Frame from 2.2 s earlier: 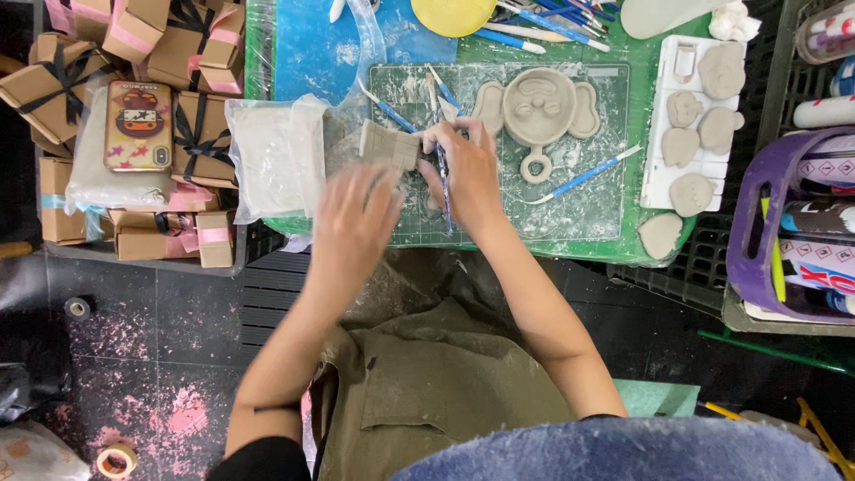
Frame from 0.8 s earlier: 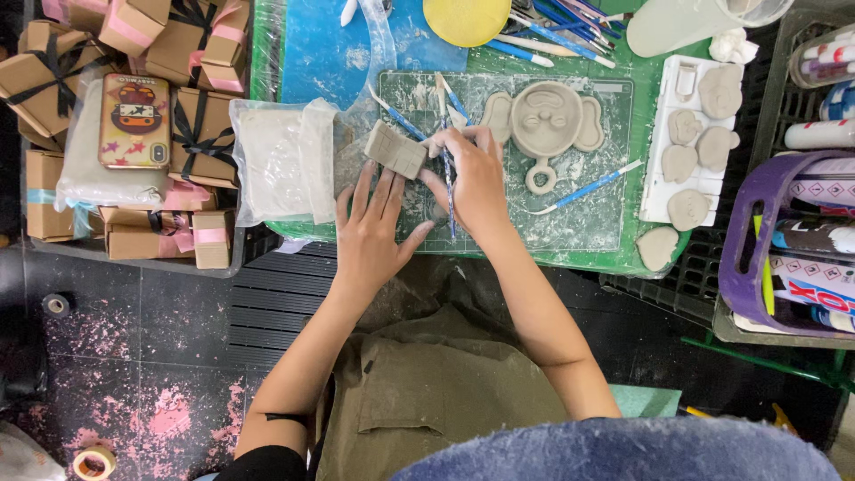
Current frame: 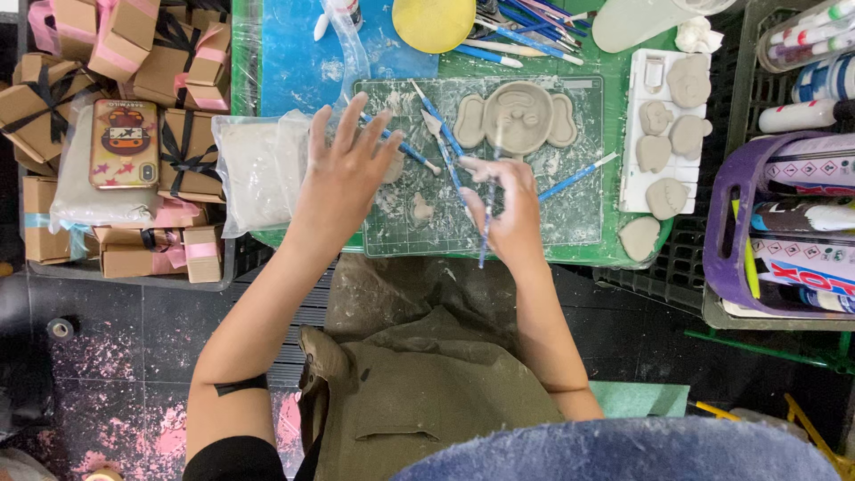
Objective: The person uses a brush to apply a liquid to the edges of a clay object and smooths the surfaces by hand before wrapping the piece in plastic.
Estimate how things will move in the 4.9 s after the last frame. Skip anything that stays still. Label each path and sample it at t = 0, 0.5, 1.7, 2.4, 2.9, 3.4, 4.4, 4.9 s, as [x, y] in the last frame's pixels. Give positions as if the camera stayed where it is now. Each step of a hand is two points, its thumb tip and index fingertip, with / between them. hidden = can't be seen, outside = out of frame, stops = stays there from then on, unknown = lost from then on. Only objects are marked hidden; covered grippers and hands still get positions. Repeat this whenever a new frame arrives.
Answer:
small grey clay toilet model: [390, 167] [393, 178] [431, 240] [433, 252] [438, 248] [443, 256] stops
blue speckled paintbrush: [489, 207] [505, 231] [483, 266] [500, 259] [513, 264] [514, 268] [529, 278] [513, 300]
left hand: [369, 170]/[394, 130] [389, 205]/[406, 157] [423, 261]/[429, 209] [420, 271]/[431, 221] [426, 266]/[437, 219] [438, 283]/[442, 227] [449, 283]/[450, 233] [453, 297]/[455, 239]
right hand: [458, 188]/[476, 177] [473, 214]/[491, 210] [445, 259]/[475, 270] [442, 273]/[494, 266] [452, 268]/[503, 268] [451, 274]/[505, 270] [457, 280]/[516, 280] [448, 289]/[499, 302]

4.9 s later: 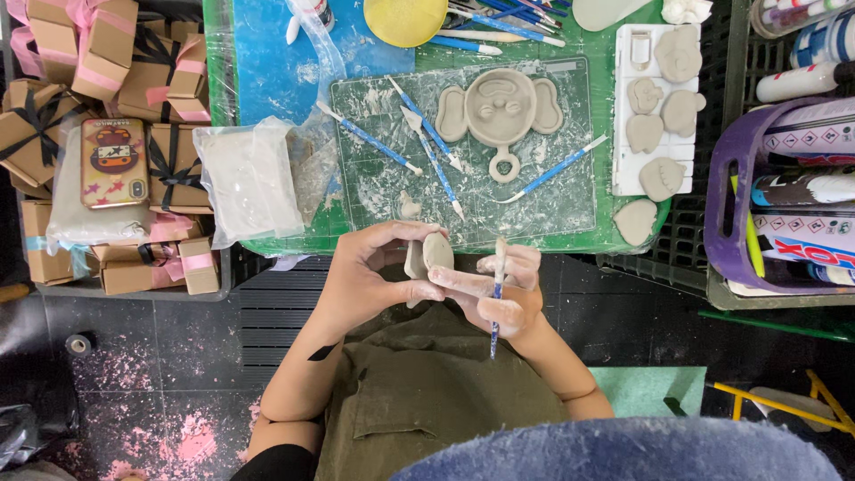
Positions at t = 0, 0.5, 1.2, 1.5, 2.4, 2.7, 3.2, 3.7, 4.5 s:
small grey clay toilet model: [429, 257] [430, 257] [432, 258] [435, 264] [431, 244] [431, 243] [301, 127] [296, 97] [292, 68]
blue speckled paintbrush: [497, 294] [521, 298] [521, 286] [517, 283] [488, 295] [489, 284] [555, 253] [541, 242] [533, 241]
left hand: [437, 294]/[435, 235] [436, 295]/[432, 233] [431, 291]/[430, 230] [434, 298]/[436, 237] [440, 277]/[415, 218] [440, 276]/[421, 217] [330, 154]/[307, 98] [284, 65]/[285, 65] [277, 64]/[283, 62]
right hand: [433, 287]/[480, 297] [440, 279]/[474, 294] [451, 268]/[500, 279] [450, 268]/[504, 282] [452, 279]/[486, 283] [457, 269]/[486, 273] [496, 232]/[541, 240] [484, 224]/[528, 233] [479, 226]/[524, 237]

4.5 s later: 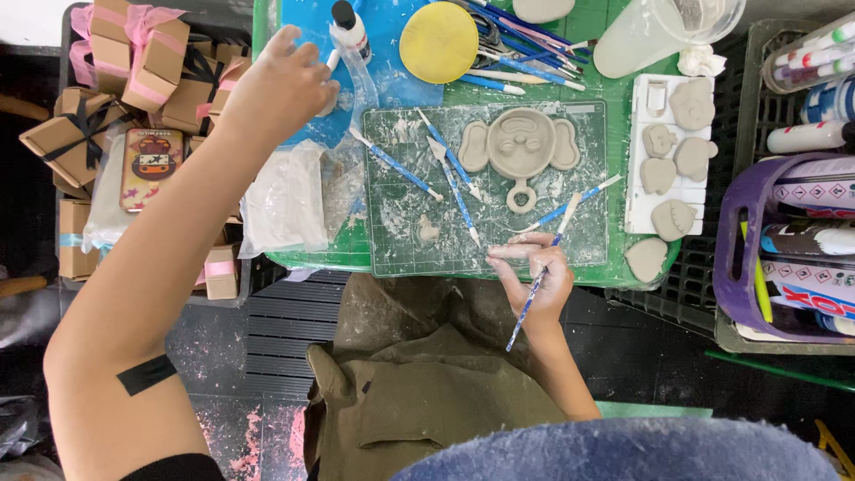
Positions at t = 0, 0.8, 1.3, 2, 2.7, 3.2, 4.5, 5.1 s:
small grey clay toilet model: [325, 96] [298, 77] [300, 79] [307, 76] stops
blue speckled paintbrush: [542, 273] [527, 272] [522, 272] [523, 273] [524, 277] [542, 309] [355, 227] [363, 222]
left hand: [309, 90]/[315, 88] [298, 115]/[304, 87] [315, 122]/[304, 105] [305, 111]/[298, 107] [229, 151]/[218, 143] [419, 288]/[425, 283] [371, 256]/[368, 252] [365, 236]/[351, 234]
right hand: [490, 254]/[534, 268] [479, 256]/[518, 267] [478, 258]/[516, 271] [479, 258]/[516, 270] [482, 267]/[516, 275] [501, 275]/[520, 283] [522, 245]/[529, 239] [471, 223]/[483, 213]

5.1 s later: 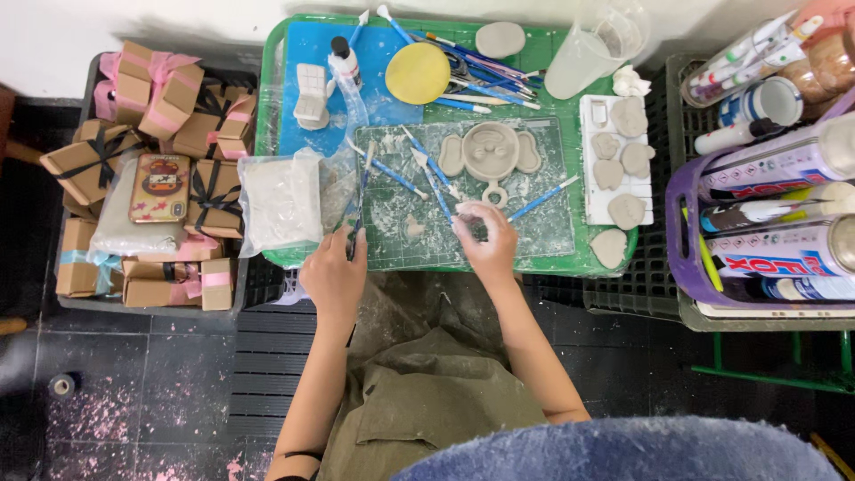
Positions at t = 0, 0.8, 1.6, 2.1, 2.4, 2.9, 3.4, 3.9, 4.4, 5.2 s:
small grey clay toilet model: [311, 96] [311, 96] [264, 91] [353, 254] [353, 246] [363, 243] [361, 227] stops
blue speckled paintbrush: [362, 198] [369, 177] stops
blue sculpting tool with white spade blade: [437, 191] [434, 194] [435, 193] [470, 208] [480, 228] [475, 228] [461, 238] [437, 245] [436, 248] [428, 246]
left hand: [360, 231]/[347, 230] [385, 208]/[369, 190] [285, 98]/[263, 83] [328, 245]/[375, 226] [340, 238]/[381, 227] [356, 252]/[368, 226] [361, 238]/[362, 214] [369, 235]/[369, 213] [362, 237]/[368, 219] [360, 235]/[362, 218]
right hand: [455, 220]/[464, 209] [447, 222]/[453, 212] [442, 222]/[446, 212] [486, 228]/[493, 210] [499, 256]/[503, 239] [493, 251]/[486, 230] [480, 258]/[468, 238] [454, 259]/[446, 248] [453, 260]/[444, 247] [445, 257]/[436, 251]

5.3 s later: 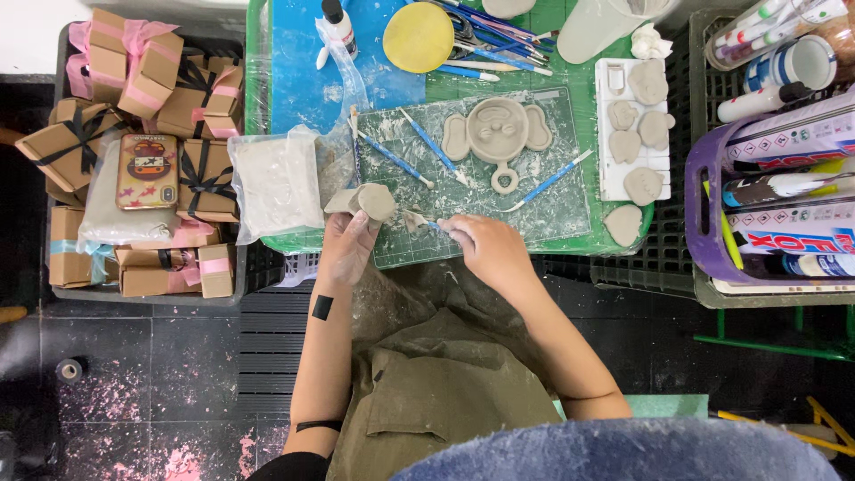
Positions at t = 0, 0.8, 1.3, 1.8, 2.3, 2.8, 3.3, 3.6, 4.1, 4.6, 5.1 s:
small grey clay toilet model: [363, 202] [383, 221] [402, 228] [412, 232] [399, 230] [413, 233] [407, 227] [403, 225] [397, 238] [400, 226] [403, 222]
blue sculpting tool with white spade blade: [434, 224] [460, 238] [455, 246] [465, 251] [457, 245] [462, 257] [460, 251] [483, 253] [448, 252] [454, 251] [461, 239]
left hand: [362, 211]/[366, 195] [374, 231]/[388, 210] [395, 236]/[413, 216] [402, 237]/[422, 219] [411, 246]/[408, 211] [407, 241]/[423, 217] [404, 237]/[416, 210] [401, 237]/[413, 210] [433, 241]/[399, 214] [438, 231]/[407, 199] [432, 239]/[409, 201]
right hand: [453, 231]/[443, 227] [475, 248]/[469, 235] [477, 253]/[465, 244] [485, 257]/[479, 248] [473, 256]/[467, 246] [480, 263]/[473, 255] [481, 256]/[475, 250] [496, 257]/[492, 250] [455, 271]/[451, 257] [465, 271]/[460, 256] [474, 260]/[472, 250]

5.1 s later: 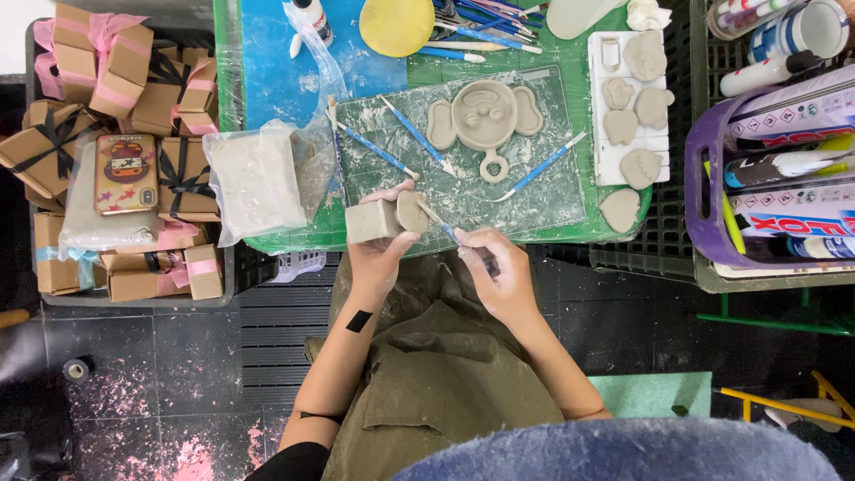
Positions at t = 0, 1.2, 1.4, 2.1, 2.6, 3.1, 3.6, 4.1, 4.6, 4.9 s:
small grey clay toilet model: [386, 218] [396, 222] [399, 223] [401, 228] [397, 222] [410, 226] [417, 228] [425, 242] [418, 243] [404, 235]
blue sculpting tool with white spade blade: [450, 231] [468, 228] [467, 232] [474, 234] [460, 246] [469, 248] [495, 263] [478, 263] [499, 244] [464, 249]
left hand: [418, 234]/[392, 195] [421, 242]/[404, 200] [422, 245]/[408, 204] [425, 249]/[409, 206] [403, 239]/[405, 200] [410, 239]/[419, 206] [408, 240]/[424, 207] [413, 254]/[438, 222] [421, 266]/[428, 223] [427, 259]/[414, 215]
right hand: [464, 253]/[462, 242] [483, 247]/[479, 237] [473, 246]/[480, 243] [490, 254]/[488, 245] [470, 259]/[466, 251] [479, 259]/[480, 251] [495, 264]/[505, 261] [496, 262]/[485, 264] [513, 244]/[513, 246] [479, 254]/[485, 259]

